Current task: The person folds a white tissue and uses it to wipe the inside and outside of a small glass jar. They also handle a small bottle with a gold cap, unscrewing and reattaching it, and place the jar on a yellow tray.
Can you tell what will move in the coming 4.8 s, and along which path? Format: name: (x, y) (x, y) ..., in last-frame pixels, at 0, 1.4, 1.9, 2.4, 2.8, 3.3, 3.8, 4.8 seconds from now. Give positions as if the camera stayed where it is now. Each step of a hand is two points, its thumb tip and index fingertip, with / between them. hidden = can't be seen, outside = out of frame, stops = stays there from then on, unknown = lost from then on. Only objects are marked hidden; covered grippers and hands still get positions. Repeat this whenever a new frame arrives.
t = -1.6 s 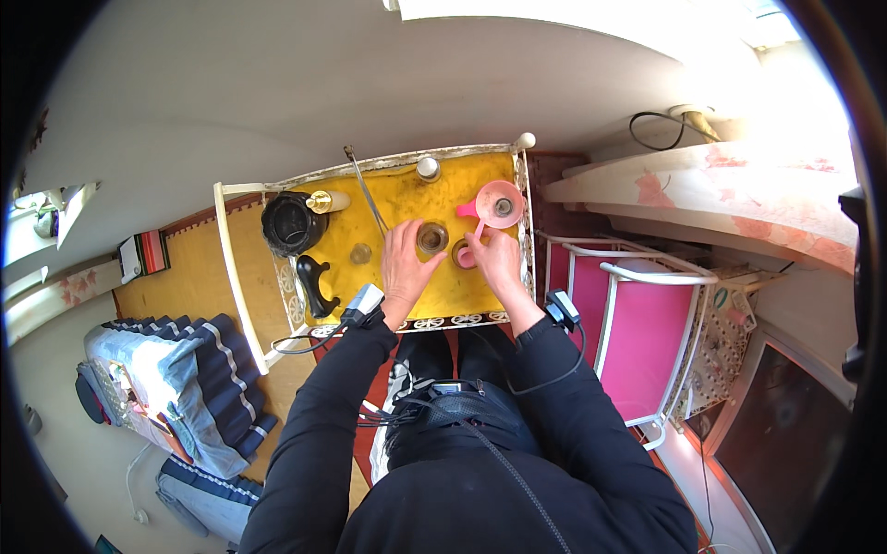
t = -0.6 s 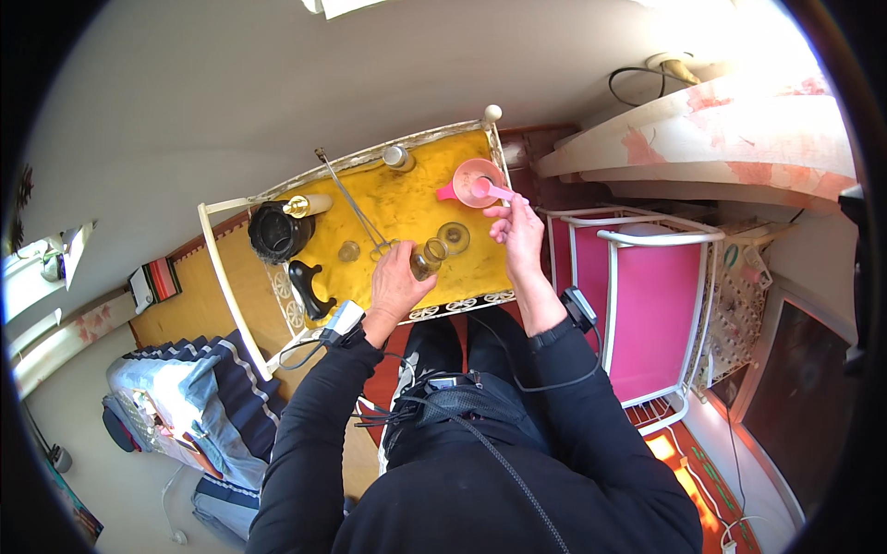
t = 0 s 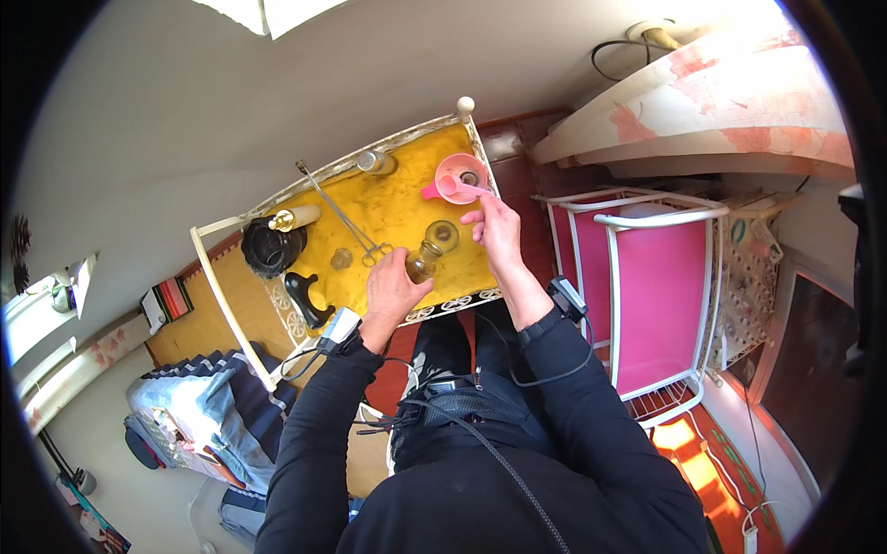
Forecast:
small clear glass jar: (423, 262) (417, 260) (418, 258) (419, 264) (415, 255) (412, 255) (418, 262) (444, 283)
left hand: (427, 280)/(406, 254) (423, 277)/(401, 255) (425, 274)/(402, 254) (433, 254)/(414, 268) (415, 228)/(426, 259) (405, 230)/(426, 258) (415, 238)/(432, 259) (457, 303)/(430, 265)
right hand: (484, 192)/(468, 195) (491, 267)/(490, 253) (486, 269)/(485, 257) (485, 270)/(486, 260) (485, 270)/(486, 260) (485, 269)/(486, 260) (486, 269)/(486, 258) (440, 312)/(445, 258)

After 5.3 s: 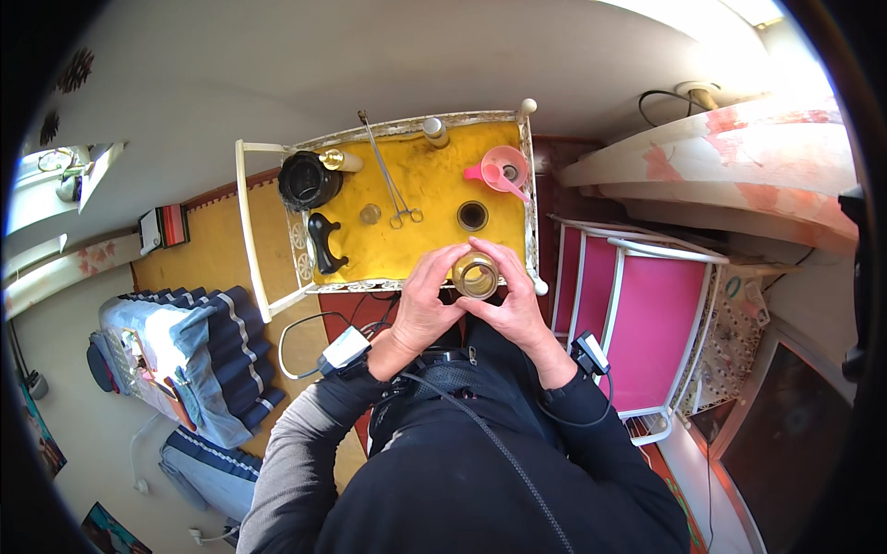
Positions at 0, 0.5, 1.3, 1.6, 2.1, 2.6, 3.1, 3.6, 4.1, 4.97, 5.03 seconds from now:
small clear glass jar: (475, 276) (465, 265) (505, 244) (480, 286) (260, 357) (190, 352) (142, 327) (93, 290) (78, 265) (83, 300) (81, 305)
white tissue: hidden hidden hidden hidden (135, 350) (135, 350) (135, 350) (135, 350) (135, 350) (116, 346) (107, 344)
left hand: (472, 294)/(464, 248) (463, 297)/(434, 242) (346, 329)/(327, 303) (299, 356)/(290, 335) (239, 433)/(234, 424) (208, 433)/(206, 426) (161, 406)/(161, 402) (132, 355)/(134, 351) (125, 332)/(128, 331) (115, 352)/(116, 353) (107, 349)/(107, 350)
right hand: (461, 302)/(476, 243) (457, 293)/(457, 230) (507, 251)/(483, 226) (486, 282)/(457, 252) (263, 381)/(256, 335) (185, 366)/(186, 332) (136, 335)/(144, 314) (90, 298)/(96, 280) (76, 273)/(82, 259) (80, 303)/(88, 300) (77, 307)/(87, 308)

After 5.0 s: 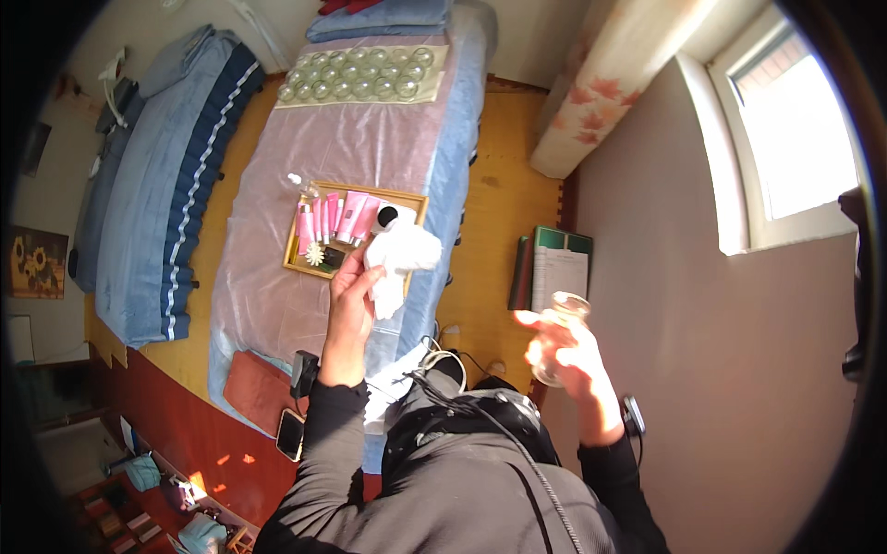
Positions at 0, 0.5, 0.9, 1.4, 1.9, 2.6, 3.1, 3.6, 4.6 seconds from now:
small clear glass jar: (559, 337) (588, 369) (596, 375) (591, 357) (525, 375) (492, 368) (478, 332) (556, 366) (565, 352)
white tissue: (399, 262) (534, 343) (508, 373) (502, 358) (468, 340) (446, 340) (437, 323) (476, 341) (520, 338)
left hand: (383, 272)/(382, 251) (515, 364)/(531, 336) (474, 350)/(476, 347) (495, 376)/(486, 342) (480, 339)/(473, 339) (456, 340)/(453, 339) (427, 278)/(417, 287) (329, 226)/(327, 240) (500, 333)/(510, 318)
right hand: (565, 356)/(536, 316) (592, 401)/(555, 343) (589, 403)/(567, 353) (586, 393)/(555, 325) (524, 422)/(500, 334) (487, 414)/(475, 356) (460, 372)/(457, 327) (551, 392)/(535, 341) (558, 375)/(539, 320)

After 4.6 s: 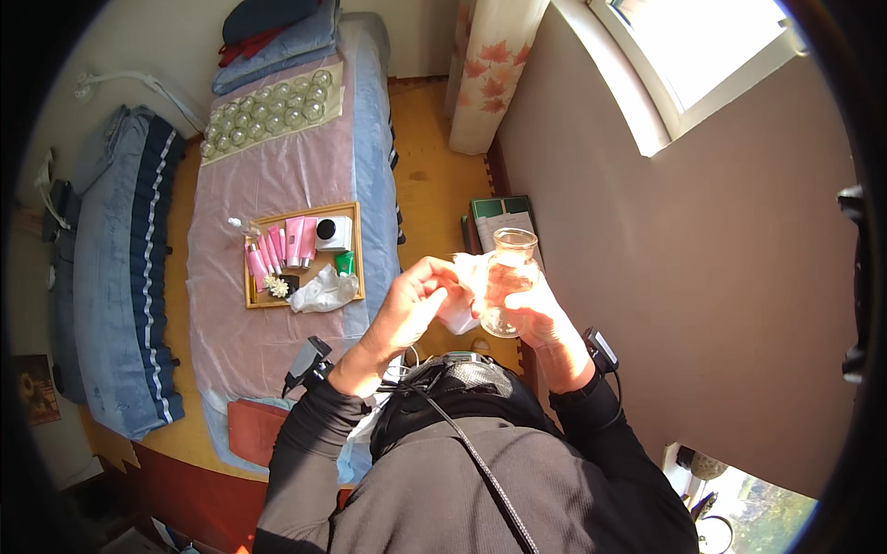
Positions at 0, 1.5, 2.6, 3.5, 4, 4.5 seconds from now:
small clear glass jar: (509, 281) (502, 306) (503, 351) (510, 329) (504, 330) (515, 316)
white tissue: (467, 288) (491, 310) (494, 353) (504, 331) (502, 329) (519, 319)
left hand: (448, 290)/(453, 274) (500, 347)/(506, 315) (473, 363)/(496, 340) (502, 365)/(526, 328) (503, 362)/(510, 318) (506, 331)/(521, 320)
right hand: (507, 301)/(476, 263) (508, 325)/(491, 287) (523, 369)/(505, 342) (515, 342)/(511, 306) (512, 348)/(502, 307) (509, 317)/(523, 290)

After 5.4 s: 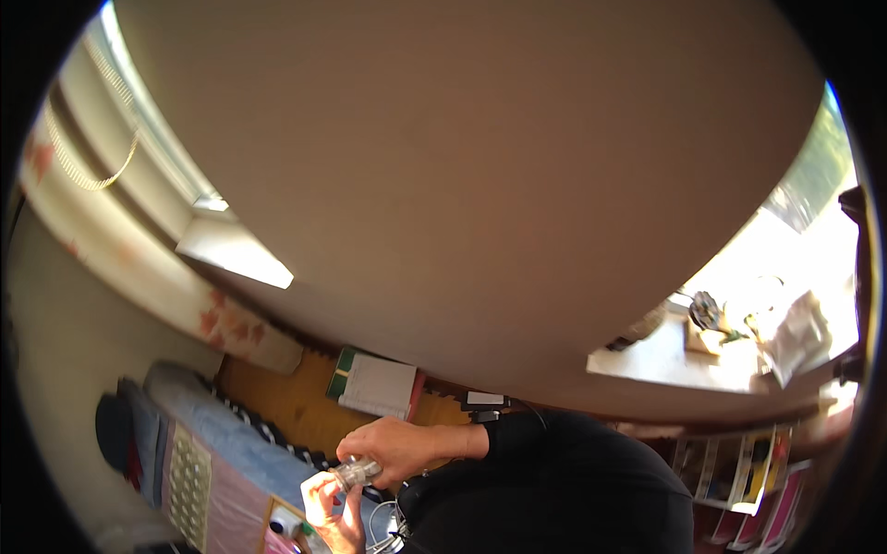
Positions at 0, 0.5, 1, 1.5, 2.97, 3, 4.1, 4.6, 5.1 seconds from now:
small clear glass jar: (356, 472) (469, 454) (587, 443) (659, 413) (710, 391) (709, 392) (700, 427) (755, 364) (767, 382)
white tissue: (355, 472) (466, 452) (594, 441) (693, 400) (713, 383) (716, 381) (703, 426) (756, 365) (769, 381)
left hand: (354, 486)/(343, 488) (458, 463)/(448, 458) (573, 438)/(577, 432) (677, 400)/(689, 384) (690, 375)/(705, 360) (691, 376)/(711, 361) (684, 432)/(694, 419) (745, 382)/(751, 368) (755, 390)/(764, 376)
right hand: (373, 482)/(347, 459) (473, 459)/(479, 435) (580, 460)/(584, 418) (653, 440)/(645, 399) (695, 393)/(712, 360) (693, 397)/(709, 363) (686, 447)/(708, 399) (746, 373)/(766, 340) (762, 400)/(765, 360)

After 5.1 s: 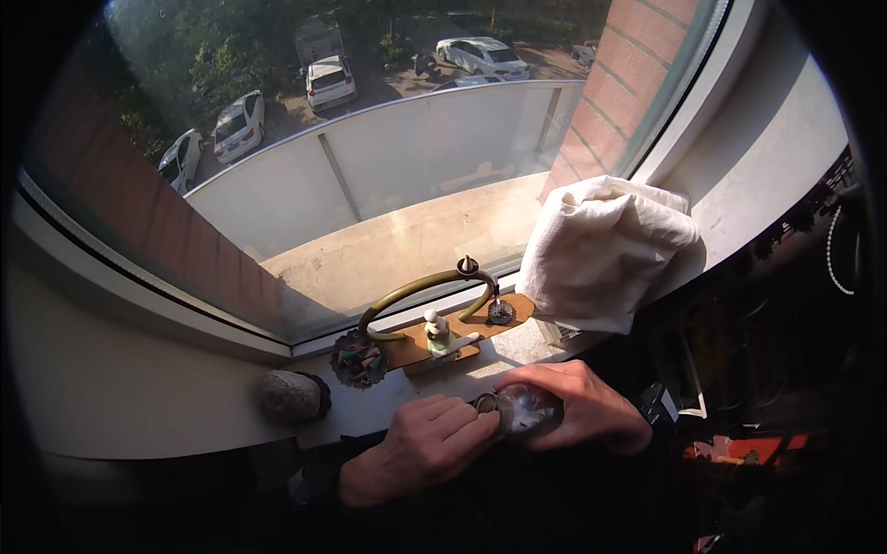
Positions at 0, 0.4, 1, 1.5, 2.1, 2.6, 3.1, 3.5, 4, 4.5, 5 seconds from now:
small clear glass jar: (521, 411) (425, 462) (392, 507) (417, 483) (484, 470) (503, 470) (488, 471) (490, 475) (487, 489) (489, 488) (491, 474)
white tissue: (523, 413) (421, 461) (387, 508) (411, 486) (472, 466) (496, 481) (475, 473) (473, 467) (464, 477) (471, 482) (483, 474)
left hand: (492, 435)/(494, 419) (399, 471)/(401, 459) (367, 519)/(390, 519) (386, 499)/(404, 500) (444, 487)/(463, 468) (470, 513)/(499, 493) (475, 487)/(484, 478) (433, 484)/(464, 493) (416, 486)/(425, 535) (425, 493)/(442, 511) (452, 502)/(478, 492)
right hand: (521, 438)/(502, 385) (434, 497)/(429, 414) (396, 529)/(397, 485) (425, 504)/(432, 430) (499, 464)/(478, 437) (512, 472)/(495, 435) (489, 468)/(491, 423) (503, 491)/(490, 410) (477, 520)/(473, 454) (472, 520)/(482, 464) (489, 488)/(490, 437)

